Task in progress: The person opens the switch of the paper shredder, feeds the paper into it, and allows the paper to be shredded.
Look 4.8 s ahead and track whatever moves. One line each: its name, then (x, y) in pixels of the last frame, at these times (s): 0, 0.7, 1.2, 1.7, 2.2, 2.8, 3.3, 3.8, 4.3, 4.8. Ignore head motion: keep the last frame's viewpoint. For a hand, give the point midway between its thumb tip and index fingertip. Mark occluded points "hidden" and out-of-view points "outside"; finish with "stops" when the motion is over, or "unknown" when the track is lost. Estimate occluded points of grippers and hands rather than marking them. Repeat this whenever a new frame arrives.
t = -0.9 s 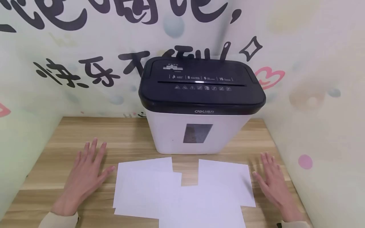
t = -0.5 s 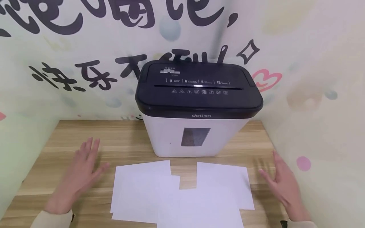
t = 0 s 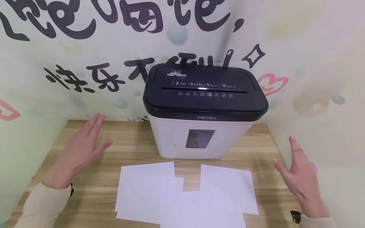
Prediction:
left hand: (108, 127) (122, 101) (133, 87) (150, 77) (161, 74) (174, 70) (178, 71) (179, 71) (168, 72) (149, 80)
right hand: (281, 148) (284, 132) (274, 119) (263, 108) (250, 101) (245, 92) unknown

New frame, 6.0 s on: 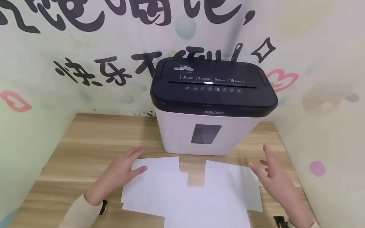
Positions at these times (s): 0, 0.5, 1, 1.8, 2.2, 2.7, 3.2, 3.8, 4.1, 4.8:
white paper sheet: (156, 192) (156, 192) (156, 192) (156, 192) (154, 188) (155, 177) (159, 159) (180, 147) (186, 140) hidden
left hand: (147, 158) (144, 167) (139, 171) (138, 170) (138, 171) (133, 160) (129, 147) (142, 141) (146, 131) unknown
right hand: (257, 153) (234, 164) (207, 169) (185, 175) (185, 175) (186, 165) (198, 153) (222, 141) (233, 138) unknown

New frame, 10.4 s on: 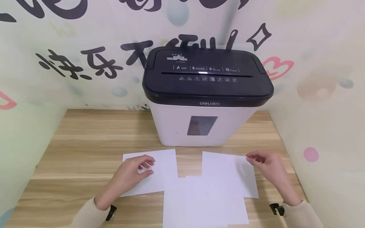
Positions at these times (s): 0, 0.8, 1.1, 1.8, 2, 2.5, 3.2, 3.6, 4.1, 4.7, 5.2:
white paper sheet: (215, 199) (215, 199) (215, 199) (215, 198) (215, 198) (216, 196) (206, 177) (202, 173) (196, 162) (192, 153) (191, 146)
left hand: (154, 168) (183, 186) (188, 188) (189, 189) (190, 191) (191, 186) (177, 174) (172, 169) (162, 159) (154, 152) (151, 145)
right hand: (246, 157) (236, 178) (237, 183) (236, 186) (237, 187) (238, 192) (239, 180) (235, 173) (231, 161) (229, 150) (232, 144)

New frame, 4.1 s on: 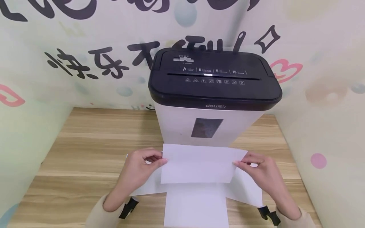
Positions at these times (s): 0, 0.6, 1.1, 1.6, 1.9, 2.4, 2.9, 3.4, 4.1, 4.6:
white paper sheet: (200, 165) (197, 155) (196, 148) (198, 143) (199, 137) (204, 126) (207, 113) (214, 96) (217, 73) (220, 59)
left hand: (166, 161) (158, 153) (156, 146) (155, 140) (155, 134) (155, 123) (155, 110) (157, 94) (157, 70) (158, 58)
right hand: (235, 165) (235, 154) (237, 147) (240, 142) (243, 139) (251, 128) (258, 117) (267, 102) (277, 79) (279, 67)

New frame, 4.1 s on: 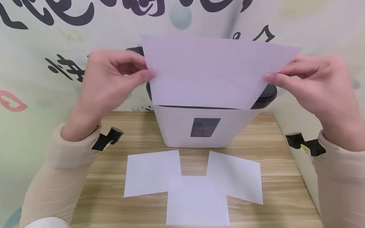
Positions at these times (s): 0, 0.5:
white paper sheet: (211, 73) (213, 60)
left hand: (153, 73) (154, 61)
right hand: (270, 78) (271, 66)

